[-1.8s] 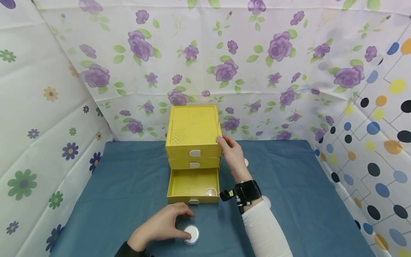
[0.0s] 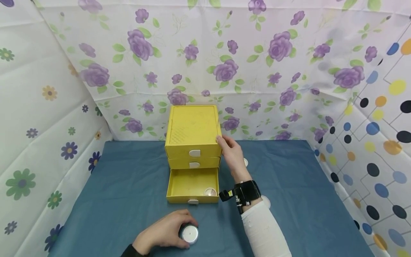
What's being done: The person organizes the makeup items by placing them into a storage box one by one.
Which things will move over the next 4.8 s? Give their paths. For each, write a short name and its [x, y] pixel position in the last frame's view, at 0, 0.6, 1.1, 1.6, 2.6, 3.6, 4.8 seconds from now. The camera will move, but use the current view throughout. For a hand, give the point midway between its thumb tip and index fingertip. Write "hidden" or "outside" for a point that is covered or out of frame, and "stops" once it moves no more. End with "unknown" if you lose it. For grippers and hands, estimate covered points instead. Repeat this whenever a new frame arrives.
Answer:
round silver-rimmed white jar: [189, 234] [189, 233] [189, 229] [189, 224] [193, 192] [195, 184] [198, 189]
left hand: [193, 233] [193, 232] [192, 228] [193, 222] [196, 191] [197, 182] [198, 188]

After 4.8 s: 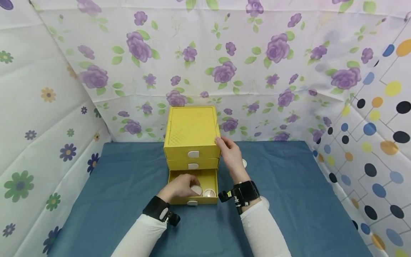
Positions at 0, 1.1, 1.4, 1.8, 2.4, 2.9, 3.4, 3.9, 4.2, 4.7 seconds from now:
left hand: [197, 189] [198, 180] [200, 170] [171, 132] [168, 134] stops
right hand: [216, 136] [216, 136] [216, 136] [216, 136] [215, 136] [215, 136] [220, 143] [254, 179] [252, 193] [251, 199]

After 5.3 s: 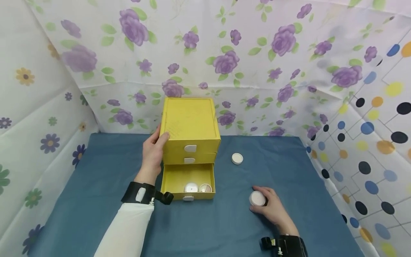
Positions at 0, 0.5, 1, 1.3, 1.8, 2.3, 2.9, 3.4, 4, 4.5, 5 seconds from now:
round translucent powder jar: [258, 199] [256, 199] [256, 200] [256, 199] [256, 198] [256, 198] [250, 191] [214, 182] [179, 179] [174, 187] [174, 188]
right hand: [248, 194] [247, 194] [247, 196] [247, 196] [247, 192] [247, 195] [241, 187] [208, 180] [173, 178] [170, 184] [173, 181]

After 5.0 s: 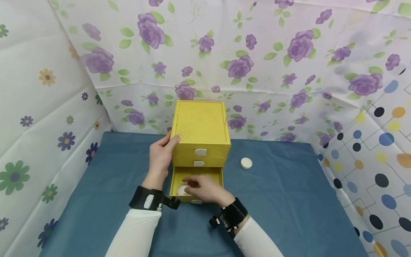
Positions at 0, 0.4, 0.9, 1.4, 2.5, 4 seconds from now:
small round cream-colored jar: [246, 163] [246, 163] [246, 163] [246, 163] [241, 171] [210, 180]
right hand: [182, 183] [195, 179] [237, 167] [241, 160] [234, 167] [199, 203]

